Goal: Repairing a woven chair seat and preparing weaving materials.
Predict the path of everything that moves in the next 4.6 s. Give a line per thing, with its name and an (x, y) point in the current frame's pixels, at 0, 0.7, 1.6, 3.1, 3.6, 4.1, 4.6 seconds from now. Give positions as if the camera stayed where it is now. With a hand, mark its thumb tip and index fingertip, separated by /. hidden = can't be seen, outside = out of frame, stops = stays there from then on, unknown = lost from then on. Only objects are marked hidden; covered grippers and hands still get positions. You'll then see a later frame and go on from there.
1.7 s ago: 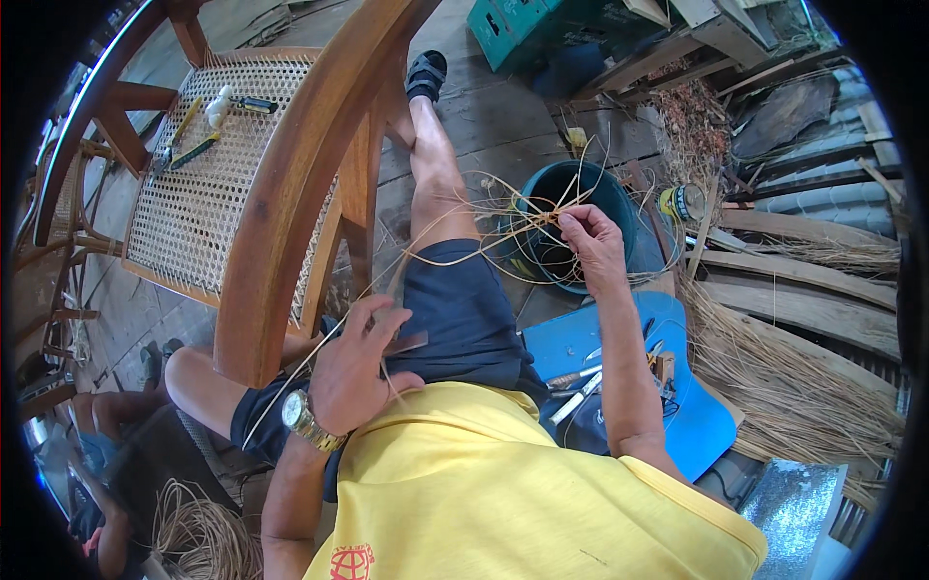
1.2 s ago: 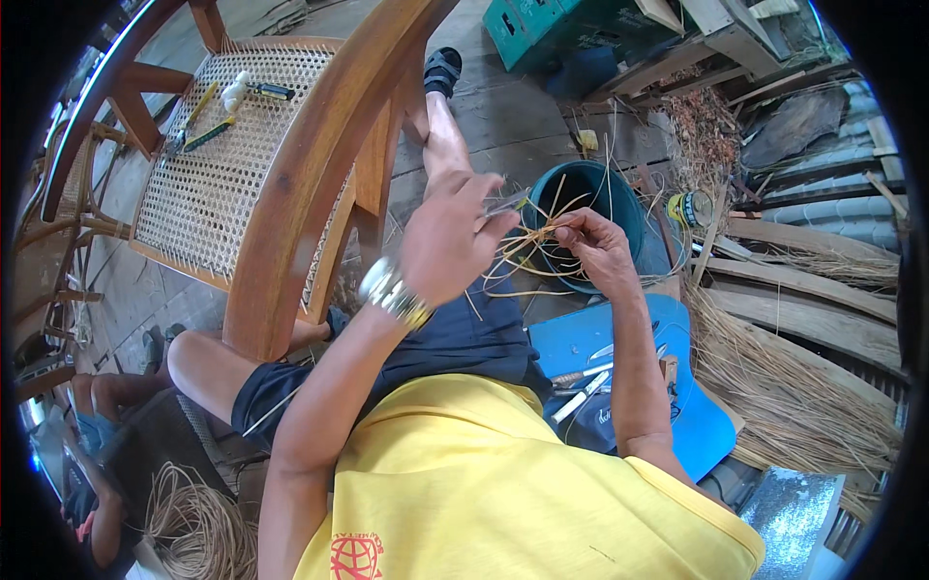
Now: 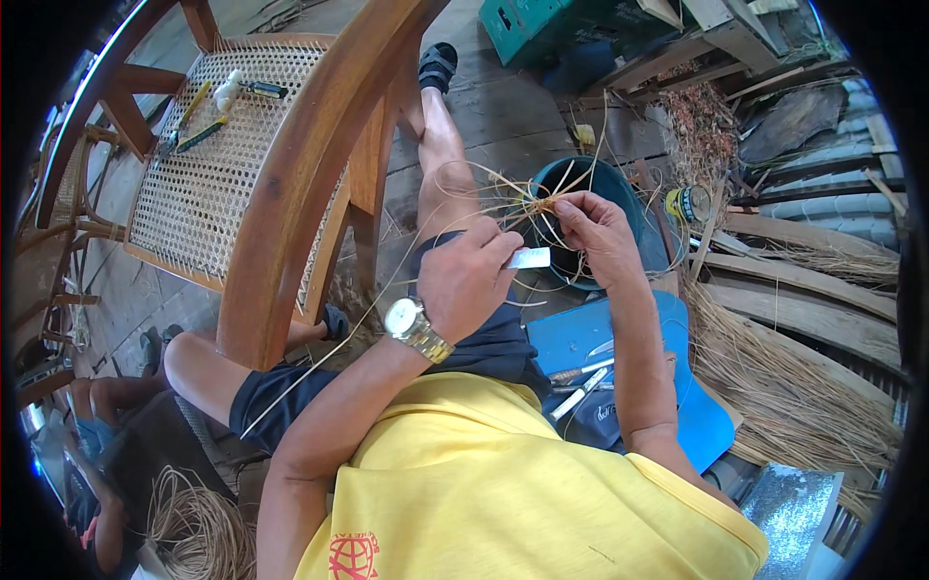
small metal knife blade: (525, 258) (512, 248) (507, 209) (482, 196) (488, 225) (463, 222) (464, 209)
tangled bundle of rattan strips: (539, 206) (534, 215) (542, 232) (518, 236) (518, 228) stops
left hand: (509, 256)/(514, 239) (500, 238)/(504, 219) (533, 219)/(531, 212) (506, 215)/(492, 201) (501, 231)/(490, 222) (487, 218)/(478, 210) (491, 229)/(485, 227)
right hand: (557, 202)/(550, 206) (543, 221)/(540, 218) (554, 232)/(552, 233) (531, 230)/(523, 235) (526, 236)/(512, 236) (529, 223)/(515, 224) (537, 219)/(523, 222)

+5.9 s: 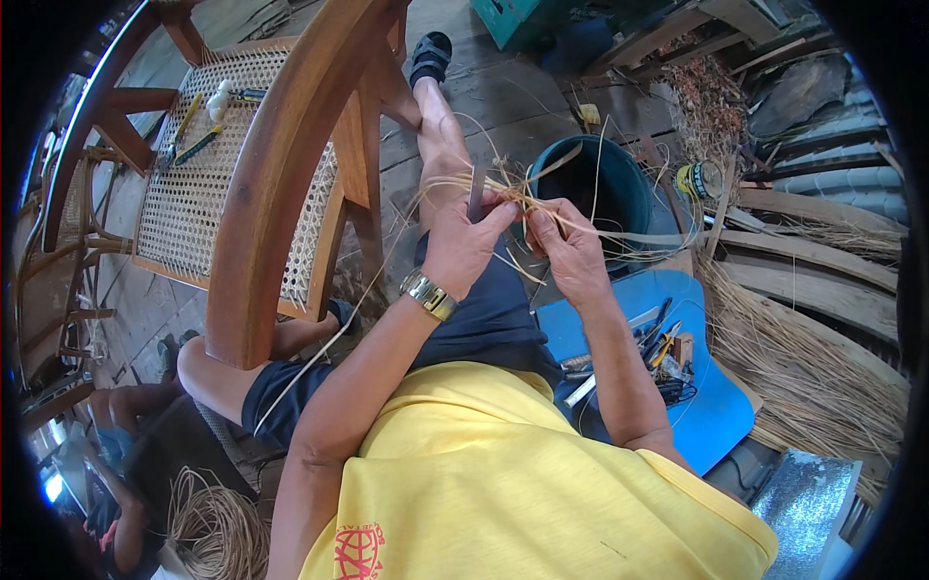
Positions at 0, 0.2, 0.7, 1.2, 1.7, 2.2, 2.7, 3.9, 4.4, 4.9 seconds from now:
small metal knife blade: (476, 196) (481, 219) (517, 252) (533, 276) (439, 426) (417, 244) (321, 457) (558, 207) (527, 182) (478, 185)
tangled bundle of rattan strips: (523, 199) (523, 212) (556, 208) (585, 183) (622, 172) (597, 167) (643, 156) (594, 198) (562, 207) (568, 205)
single long rattan strip: hidden hidden hidden (569, 252) (527, 260) (492, 237) (499, 285) hidden hidden (517, 187)
left hand: (518, 204)/(518, 202) (516, 237)/(515, 229) (533, 292)/(542, 283) (569, 312)/(573, 300) (457, 460)/(473, 424) (509, 252)/(491, 236) (355, 461)/(342, 462) (572, 224)/(561, 202) (553, 192)/(539, 219) (508, 185)/(512, 205)
right hand: (533, 211)/(523, 216) (535, 209)/(529, 215) (564, 200)/(561, 207) (599, 185)/(594, 189) (633, 177)/(627, 178) (607, 170)/(601, 173) (655, 161)/(652, 159) (597, 206)/(590, 190) (578, 213)/(561, 215) (567, 210)/(564, 219)

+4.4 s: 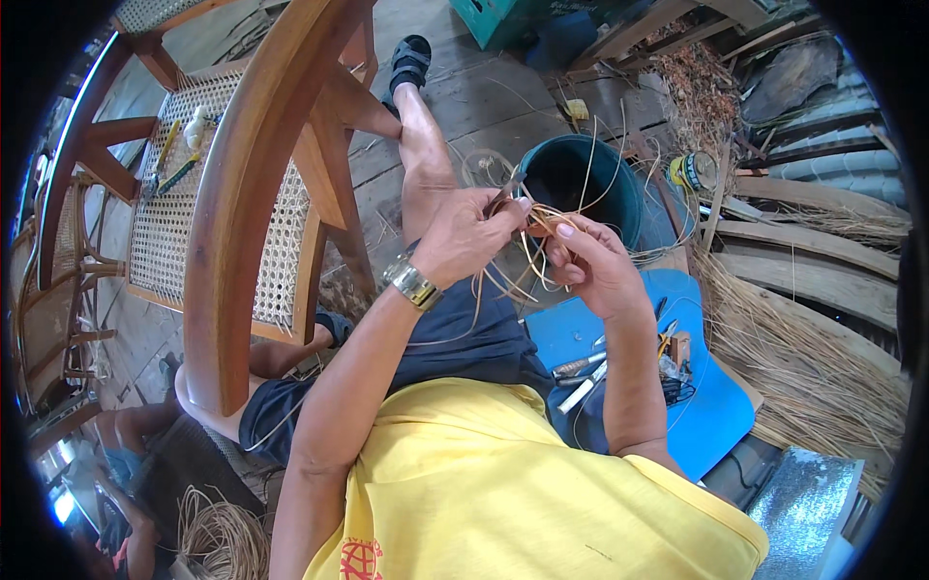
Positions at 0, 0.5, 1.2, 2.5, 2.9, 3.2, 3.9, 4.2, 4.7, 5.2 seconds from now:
small metal knife blade: (504, 194) (453, 200) (483, 244) hidden hidden hidden hidden hidden (363, 378) (368, 372)
tangled bundle of rattan strips: (539, 220) (545, 213) (543, 205) (724, 182) (720, 193) (712, 184) (582, 198) (571, 232) stops
single long rattan strip: hidden (494, 199) (464, 318) (512, 317) (490, 335) (397, 343) (283, 397) (328, 386) (414, 365) (332, 356)
left hand: (530, 204)/(518, 231) (484, 199)/(490, 218) (504, 262)/(506, 259) (286, 449)/(288, 458) (161, 537)/(161, 535) (119, 537)/(127, 534) (254, 454)/(261, 456) (292, 443)/(296, 441) (362, 400)/(362, 395) (303, 400)/(305, 397)
right hand: (558, 224)/(540, 227) (547, 221)/(545, 229) (544, 219)/(552, 215) (727, 196)/(734, 192) (713, 205)/(716, 201) (696, 195)/(700, 191) (578, 232)/(591, 218) (588, 225)/(597, 220) (467, 356)/(460, 326) (691, 28)/(707, 17)

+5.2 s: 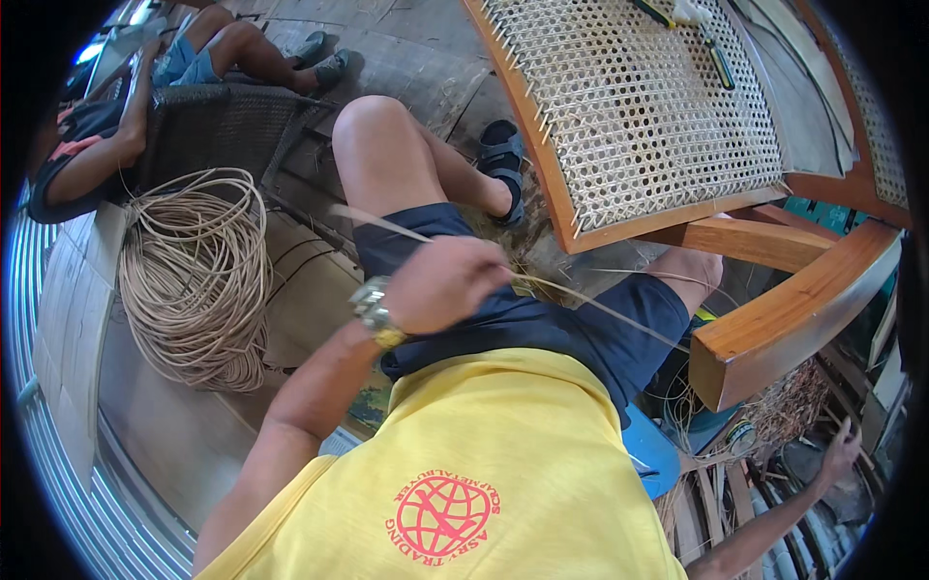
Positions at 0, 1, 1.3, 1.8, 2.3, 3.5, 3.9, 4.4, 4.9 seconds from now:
small metal knife blade: (586, 342) (589, 337) (534, 261) (640, 346) (757, 333) (658, 280) (655, 272) (695, 283) (750, 360)
single long rattan strip: (581, 297) (556, 266) (577, 305) (691, 346) (711, 381) (667, 377) (661, 375) (679, 377) (768, 322)
blue sponge: hidden hidden hidden hidden hidden hidden hidden (692, 335) (723, 397)
left hand: (503, 279)/(500, 273) (577, 330)/(572, 321) (545, 280)/(540, 266) (644, 368)/(640, 355) (760, 353)/(763, 348) (666, 297)/(663, 292) (661, 289)/(658, 284) (703, 297)/(704, 287) (744, 364)/(752, 358)
right hand: (848, 419)/(857, 425) (637, 369)/(646, 344) (620, 360)/(618, 341) (659, 393)/(658, 388) (671, 410)/(669, 407) (696, 342)/(698, 339) (649, 323)/(646, 321) (682, 348)/(691, 354) (731, 404)/(734, 391)

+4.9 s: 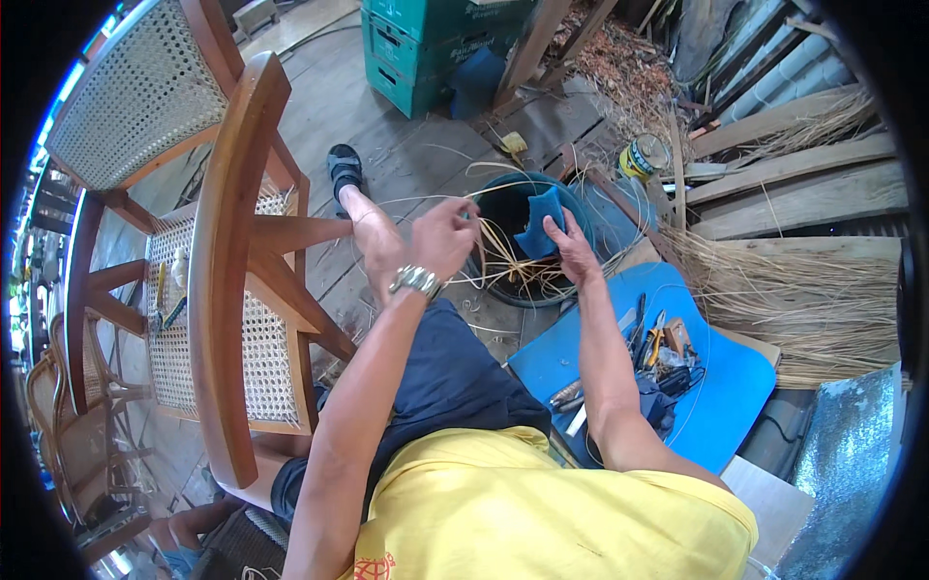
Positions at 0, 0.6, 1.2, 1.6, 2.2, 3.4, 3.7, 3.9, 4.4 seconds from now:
small metal knife blade: (467, 216) hidden hidden (525, 174) (473, 154) hidden hidden hidden hidden
single long rattan strip: (421, 199) (486, 183) (544, 186) (557, 170) (532, 171) (349, 216) (348, 260) (391, 142) (364, 175)
blue sponge: (541, 225) (556, 202) (566, 228) (554, 197) (543, 210) (524, 230) (522, 230) (520, 230) (520, 238)
left hand: (469, 225)/(469, 211) (540, 227)/(532, 228) (519, 217)/(514, 210) (534, 190)/(537, 184) (499, 148)/(504, 159) (301, 74)/(279, 58) (535, 234)/(524, 210) (493, 219)/(479, 214) (160, 218)/(153, 210)
right hand: (545, 217)/(543, 204) (547, 216)/(549, 201) (580, 211)/(570, 205) (557, 192)/(553, 171) (536, 217)/(544, 205) (521, 237)/(526, 224) (521, 240)/(526, 222) (519, 236)/(524, 223) (517, 242)/(519, 235)

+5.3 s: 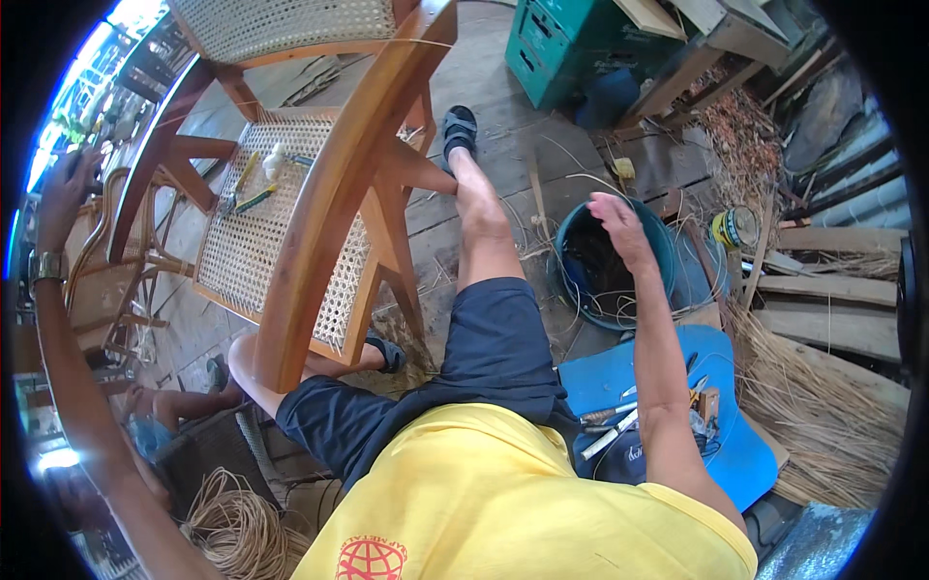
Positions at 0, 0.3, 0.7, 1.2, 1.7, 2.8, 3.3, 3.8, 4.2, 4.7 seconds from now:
small metal knife blade: hidden hidden hidden (265, 128) (203, 163) (304, 134) (395, 196) (350, 169) (288, 150) (341, 131)
single long rattan strip: (370, 41) (325, 58) (188, 149) (358, 97) (414, 81) (417, 138) (410, 175) (393, 187) (388, 169) (399, 143)
left hand: (88, 153)/(87, 159) (83, 205)/(80, 205) (114, 233)/(117, 241) (295, 120)/(293, 112) (223, 158)/(224, 160) (337, 133)/(325, 126) (380, 190)/(375, 178) (342, 179)/(334, 169) (307, 156)/(290, 157) (365, 134)/(361, 126)
right hand: (599, 204)/(591, 205) (563, 245)/(555, 261) (705, 24)/(701, 21) (557, 45)/(559, 18) (626, 89)/(631, 92) (466, 157)/(469, 148) (437, 198)/(434, 177) (429, 205)/(431, 195) (476, 197)/(475, 193) (416, 161)/(416, 155)

